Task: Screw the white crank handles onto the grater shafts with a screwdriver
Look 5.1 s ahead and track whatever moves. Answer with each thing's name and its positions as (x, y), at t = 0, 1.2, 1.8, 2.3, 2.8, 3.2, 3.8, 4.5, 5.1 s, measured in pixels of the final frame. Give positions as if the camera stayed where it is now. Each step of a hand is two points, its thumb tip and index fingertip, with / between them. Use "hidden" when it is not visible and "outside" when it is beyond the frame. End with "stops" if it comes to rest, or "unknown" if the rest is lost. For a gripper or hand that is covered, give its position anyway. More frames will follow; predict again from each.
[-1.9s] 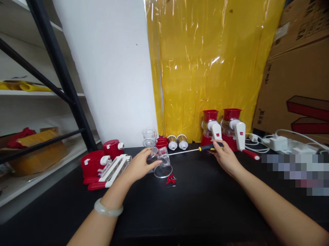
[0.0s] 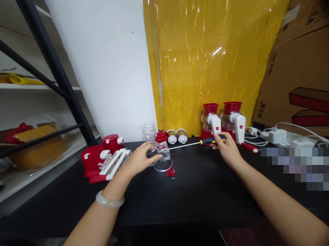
black and yellow screwdriver: (200, 142) (200, 142) (197, 136) (194, 136) (196, 136) stops
clear plastic grater housing: (161, 156) (162, 155) (162, 151) (160, 149) (162, 150) stops
left hand: (160, 156)/(155, 151) (160, 155)/(155, 150) (162, 151)/(156, 148) (161, 150)/(155, 149) (162, 150)/(157, 146) stops
right hand: (214, 134)/(216, 135) (216, 135)/(216, 136) (209, 122)/(210, 129) (211, 126)/(207, 128) (213, 130)/(212, 129) (218, 127)/(210, 129) (217, 124)/(215, 126) (215, 126)/(214, 125) (214, 128)/(217, 126)

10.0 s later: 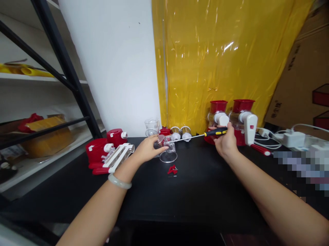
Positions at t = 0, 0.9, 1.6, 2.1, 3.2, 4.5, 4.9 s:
right hand: (229, 123)/(221, 127) (223, 129)/(224, 128) (226, 125)/(219, 129) (231, 125)/(227, 126) (224, 120)/(224, 125) (226, 124)/(227, 127) (225, 120)/(226, 125)

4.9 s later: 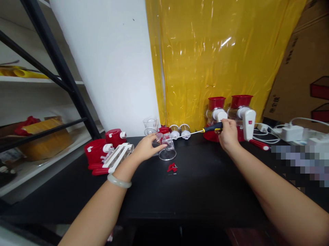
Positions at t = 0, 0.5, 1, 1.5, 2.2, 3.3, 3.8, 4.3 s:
right hand: (222, 117)/(224, 122) (226, 120)/(220, 122) (221, 117)/(220, 123) (217, 120)/(218, 126) stops

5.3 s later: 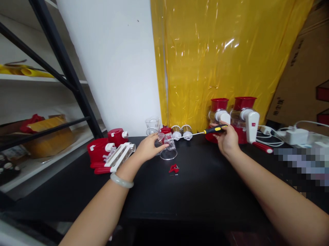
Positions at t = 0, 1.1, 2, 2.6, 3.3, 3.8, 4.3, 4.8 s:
right hand: (223, 126)/(223, 124) (221, 125)/(223, 127) (224, 122)/(220, 126) (223, 123)/(221, 126) (220, 122)/(219, 128) (226, 119)/(219, 128) (227, 120)/(218, 127) (221, 121)/(219, 129)

